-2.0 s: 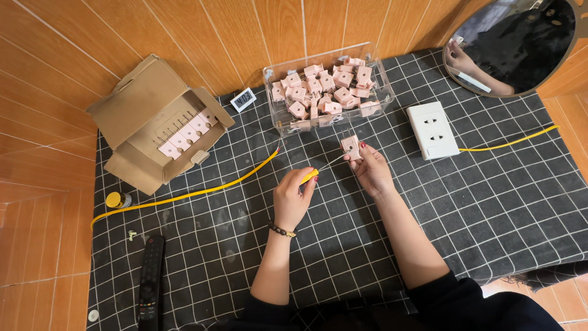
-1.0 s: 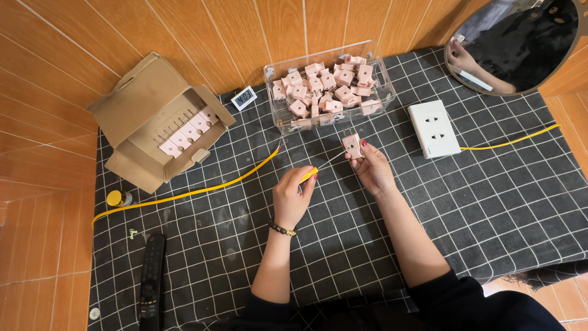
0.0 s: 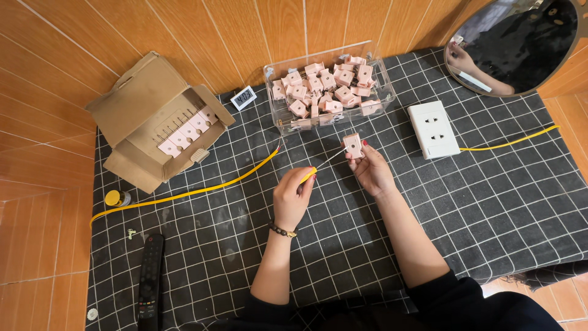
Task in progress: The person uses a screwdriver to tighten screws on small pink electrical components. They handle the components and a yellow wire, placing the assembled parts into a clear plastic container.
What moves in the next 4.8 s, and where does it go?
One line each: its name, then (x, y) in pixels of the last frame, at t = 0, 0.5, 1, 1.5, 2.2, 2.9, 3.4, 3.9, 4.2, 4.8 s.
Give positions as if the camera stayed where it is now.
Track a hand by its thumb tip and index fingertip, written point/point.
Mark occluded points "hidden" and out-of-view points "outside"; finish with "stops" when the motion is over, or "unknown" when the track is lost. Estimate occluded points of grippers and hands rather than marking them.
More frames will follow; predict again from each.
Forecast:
left hand: (313, 176)/(313, 169) (315, 176)/(315, 170) (311, 174)/(316, 167) (307, 170)/(311, 165) (306, 169)/(308, 155) (309, 165)/(312, 168) (307, 171)/(307, 155) (306, 170)/(309, 161) (307, 172)/(308, 156) (300, 163)/(308, 167)
right hand: (362, 140)/(352, 142) (359, 141)/(350, 143) (353, 144)/(352, 144) (349, 146)/(350, 143) (349, 147)/(350, 143) (345, 148)/(346, 144) stops

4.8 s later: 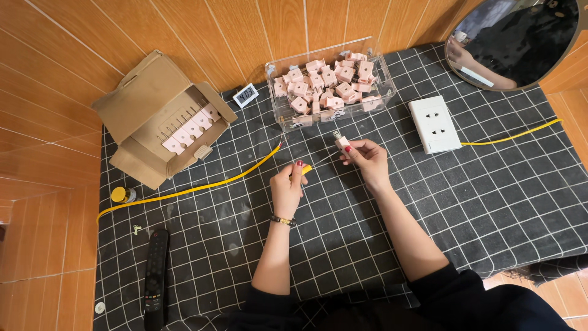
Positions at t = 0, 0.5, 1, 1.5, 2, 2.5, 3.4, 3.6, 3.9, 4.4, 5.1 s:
left hand: (301, 158)/(308, 162) (302, 157)/(309, 162) (312, 165)/(307, 150) (308, 160)/(309, 160) (309, 159)/(310, 159) (312, 166)/(309, 160) (311, 167)/(313, 162) (309, 167)/(312, 160) (307, 168)/(309, 153) (306, 164)/(309, 159) (312, 166)/(311, 153)
right hand: (343, 143)/(345, 140) (343, 143)/(343, 140) (344, 142)/(345, 138) (339, 148)/(347, 130) (337, 147)/(344, 131) (358, 135)/(348, 136) (354, 140)/(348, 140) (355, 138)/(352, 137) (350, 140)/(350, 137) stops

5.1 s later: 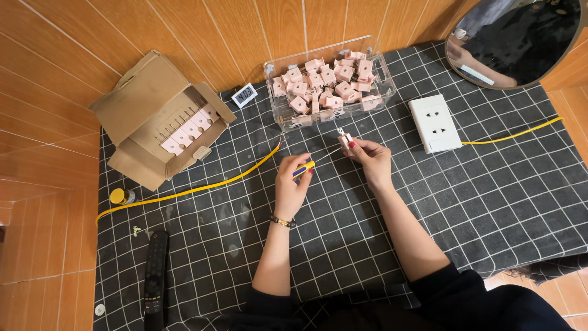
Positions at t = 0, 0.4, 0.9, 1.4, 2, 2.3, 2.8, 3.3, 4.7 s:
pink plug shell half: (348, 141) (346, 141) (348, 140) (347, 145) (349, 142) (354, 141) (357, 141) (355, 139) (378, 133)
pink plug shell half: (344, 143) (342, 143) (335, 157) (335, 157) (335, 157) (335, 157) (335, 157) (335, 157) (343, 137)
left hand: (311, 166)/(310, 152) (304, 159)/(309, 162) (305, 159)/(310, 162) (303, 159)/(307, 163) (301, 159)/(306, 165) (301, 158)/(306, 165) (303, 158)/(307, 164) stops
right hand: (346, 139)/(347, 135) (343, 140)/(346, 132) (342, 142)/(351, 128) (353, 136)/(345, 138) (347, 141)/(347, 135) (352, 139)/(353, 134) (359, 142)/(365, 126) (362, 136)/(362, 127) (345, 142)/(342, 143)

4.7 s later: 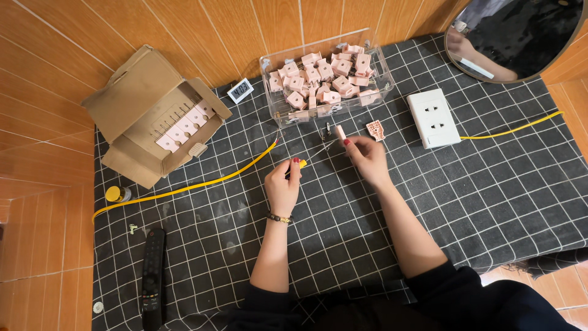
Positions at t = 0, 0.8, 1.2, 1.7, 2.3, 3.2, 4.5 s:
pink plug shell half: (341, 133) (365, 122) (345, 139) stops
small metal plug pin: (328, 129) (328, 129) (328, 129) hidden hidden (342, 147) (342, 150)
left hand: (297, 154)/(302, 157) (291, 157)/(298, 159) (290, 154)/(298, 156) (288, 156)/(296, 157) (288, 156)/(295, 158) (307, 165)/(305, 159) (298, 163)/(303, 158)
right hand: (343, 138)/(340, 139) (362, 130)/(358, 131) (343, 148)/(356, 146) (319, 142)/(319, 122) (314, 161)/(306, 157) (348, 138)/(344, 132) (343, 144)/(342, 140)

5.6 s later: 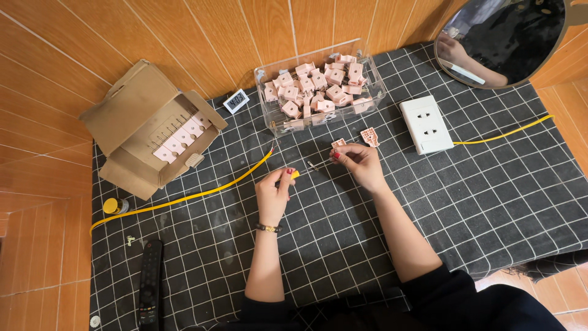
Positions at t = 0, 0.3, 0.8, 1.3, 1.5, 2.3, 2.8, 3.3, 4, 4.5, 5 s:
yellow-handled screwdriver: (294, 175) (293, 173) (283, 171) (282, 171) (283, 172) (282, 172) (275, 163) (277, 164) (278, 164) (288, 168) (292, 169)
small metal plug pin: (333, 160) (333, 160) (327, 158) (318, 156) stops
small metal plug pin: (311, 165) (311, 165) (311, 165) (311, 165) (311, 165) (319, 160) (312, 170) (311, 179) (319, 160) (330, 155) (333, 154)
left hand: (290, 167)/(294, 166) (293, 170)/(295, 167) (273, 161)/(282, 163) (274, 160)/(282, 162) (274, 160)/(283, 163) (273, 161)/(283, 162) (282, 159)/(277, 158) (285, 161)/(279, 159) (286, 162)/(279, 160) (298, 167)/(290, 162) (294, 166)/(294, 163)
right hand: (331, 153)/(329, 149) (332, 153)/(330, 149) (331, 149)/(327, 145) (319, 164)/(315, 155) (311, 175)/(309, 168) (321, 162)/(316, 149) (322, 171)/(312, 167) (316, 174)/(312, 171) (321, 161)/(319, 158) (335, 147)/(332, 144) (337, 146)/(335, 143)

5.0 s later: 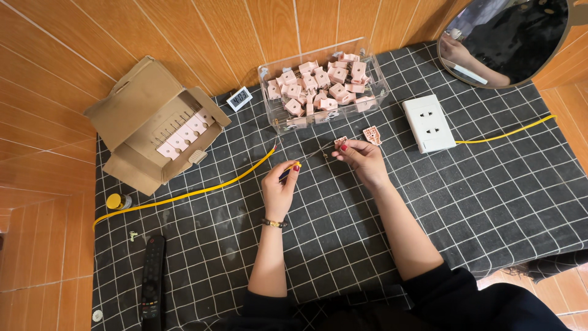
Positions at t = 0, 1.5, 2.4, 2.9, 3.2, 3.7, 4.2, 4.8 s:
left hand: (298, 163)/(297, 159) (304, 169)/(303, 160) (293, 161)/(301, 162) (303, 168)/(301, 157) (297, 162)/(303, 166) (302, 167)/(302, 158) (293, 165)/(290, 158) (263, 163)/(265, 157)

